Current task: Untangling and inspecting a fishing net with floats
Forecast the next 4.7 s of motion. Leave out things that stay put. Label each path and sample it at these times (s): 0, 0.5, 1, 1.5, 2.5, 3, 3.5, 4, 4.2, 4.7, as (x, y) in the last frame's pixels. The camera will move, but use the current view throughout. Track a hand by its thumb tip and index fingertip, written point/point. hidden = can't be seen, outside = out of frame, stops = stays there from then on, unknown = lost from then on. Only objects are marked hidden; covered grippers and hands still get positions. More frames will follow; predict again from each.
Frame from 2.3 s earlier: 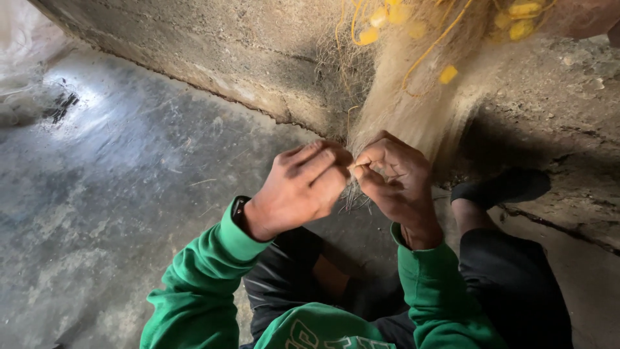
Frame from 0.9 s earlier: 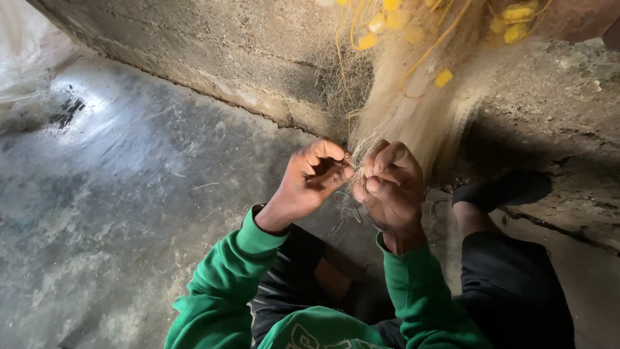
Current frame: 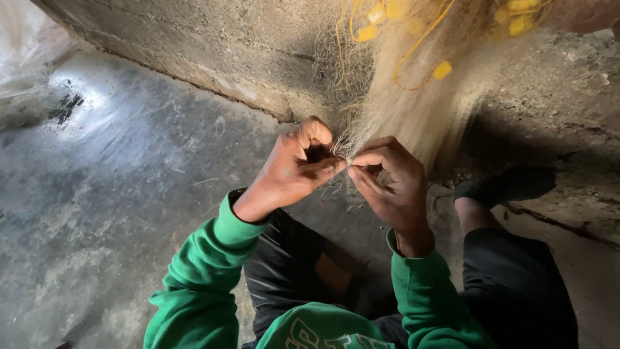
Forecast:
left hand: (341, 162)/(330, 151) (346, 160)/(343, 151) (355, 162)/(354, 165) (359, 163)/(352, 160) (348, 160)/(327, 164) (361, 164)/(357, 160) (365, 160)/(360, 152) (330, 150)/(315, 152) (336, 153)/(319, 154) (339, 142)/(325, 138)
right hand: (347, 167)/(353, 164) (362, 161)/(368, 163) (365, 164)/(371, 166) (365, 170)/(372, 169) (355, 171)/(363, 166) (363, 167)/(370, 168) (369, 163)/(377, 167) (383, 165)/(388, 164) (359, 164)/(362, 160) (355, 161)/(359, 161)

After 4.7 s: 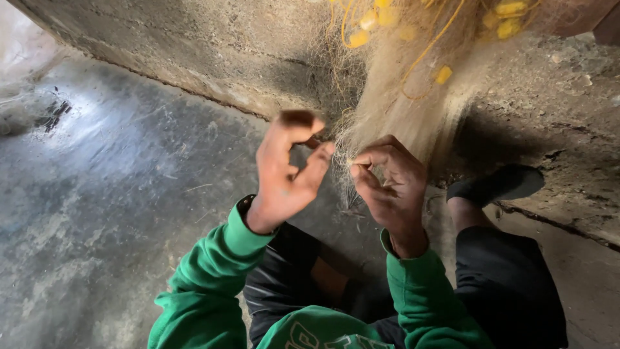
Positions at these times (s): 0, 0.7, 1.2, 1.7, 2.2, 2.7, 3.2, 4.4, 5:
left hand: (333, 145)/(319, 142) (342, 162)/(338, 161) (343, 165)/(331, 166) (341, 166)/(330, 165) (345, 169)/(332, 172) (344, 167)/(326, 173) (349, 173)/(343, 183) (346, 164)/(347, 157) (342, 157)/(338, 152)
right hand: (349, 164)/(353, 163) (356, 170)/(360, 169) (352, 170)/(356, 165) (354, 167)/(356, 164) (354, 170)/(357, 167) (354, 175)/(358, 176) (356, 169)/(361, 170) (354, 163)/(357, 163) (356, 158)/(358, 165)

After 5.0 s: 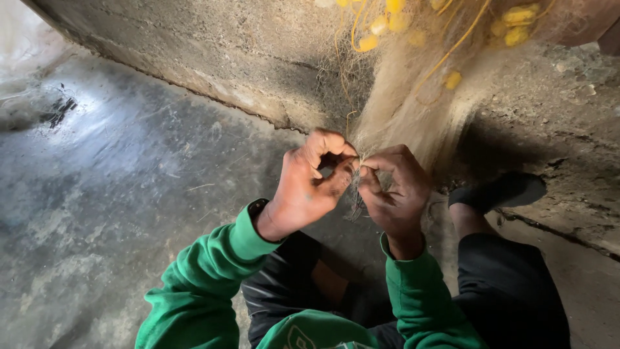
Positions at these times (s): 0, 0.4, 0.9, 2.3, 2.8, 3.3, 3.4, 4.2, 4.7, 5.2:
pale fishing net with yellow floats: (419, 89) (420, 89) (418, 89) (423, 90) (424, 72) (425, 61) (430, 66) (427, 77) (411, 81) (416, 84)
left hand: (349, 159)/(345, 154) (348, 158)/(347, 156) (347, 158)/(339, 159) (353, 159)/(345, 164) (336, 143)/(349, 133) (348, 130)/(340, 123) (355, 131)/(351, 123) (361, 140)/(358, 136) (339, 142)/(334, 138) (348, 148)/(339, 145)
right hand: (362, 160)/(365, 167) (362, 161)/(363, 168) (374, 158)/(376, 161) (370, 159)/(365, 148) (364, 129)/(379, 142) (366, 122)/(371, 125) (367, 130)/(370, 135) (376, 132)/(377, 142) (370, 145)/(360, 132) (365, 142)/(366, 153)

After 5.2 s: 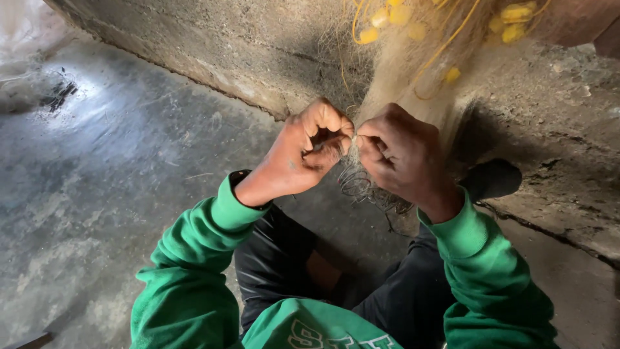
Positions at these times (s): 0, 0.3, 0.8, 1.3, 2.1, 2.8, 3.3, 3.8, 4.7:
left hand: (347, 138)/(338, 136) (335, 131)/(324, 129) (345, 137)/(344, 139) (337, 131)/(327, 136) (336, 136)/(326, 137) (352, 137)/(355, 136) (355, 145)/(353, 138) (427, 175)/(412, 152) (327, 122)/(315, 126)
right hand: (364, 134)/(365, 144) (360, 132)/(363, 145) (360, 133)/(360, 145) (362, 132)/(368, 137) (364, 134)/(363, 142) (362, 139)/(364, 147) (417, 107)/(417, 109) (501, 120)/(496, 117) (399, 160)/(400, 159)

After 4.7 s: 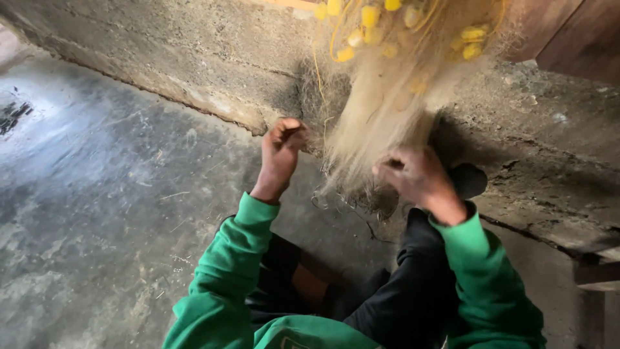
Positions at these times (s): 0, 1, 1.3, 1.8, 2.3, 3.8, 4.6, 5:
left hand: (307, 136)/(296, 140) (315, 154)/(313, 150) (308, 153)/(308, 152) (315, 158)/(317, 156) (329, 176)/(319, 168) (337, 165)/(342, 164) (344, 154)/(334, 140) (339, 150)/(331, 138)
right hand: (377, 169)/(377, 168) (347, 171)/(343, 170) (341, 158)/(333, 155) (332, 167)/(331, 166) (343, 164)/(343, 169) (348, 164)/(354, 164) (346, 152)/(348, 158) (347, 147)/(347, 158)

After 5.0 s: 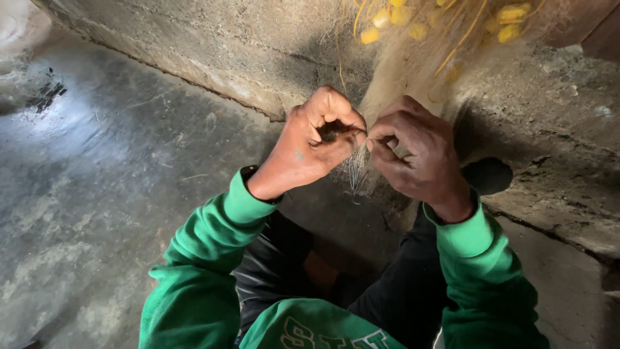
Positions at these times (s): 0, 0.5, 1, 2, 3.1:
left hand: (362, 134)/(354, 121) (359, 137)/(353, 128) (353, 138)/(352, 135) (361, 135)/(342, 145) (347, 139)/(351, 136)
right hand: (370, 132)/(369, 143) (365, 145)/(369, 142) (360, 138)/(368, 142) (367, 139)/(368, 137) (369, 140)/(370, 151)

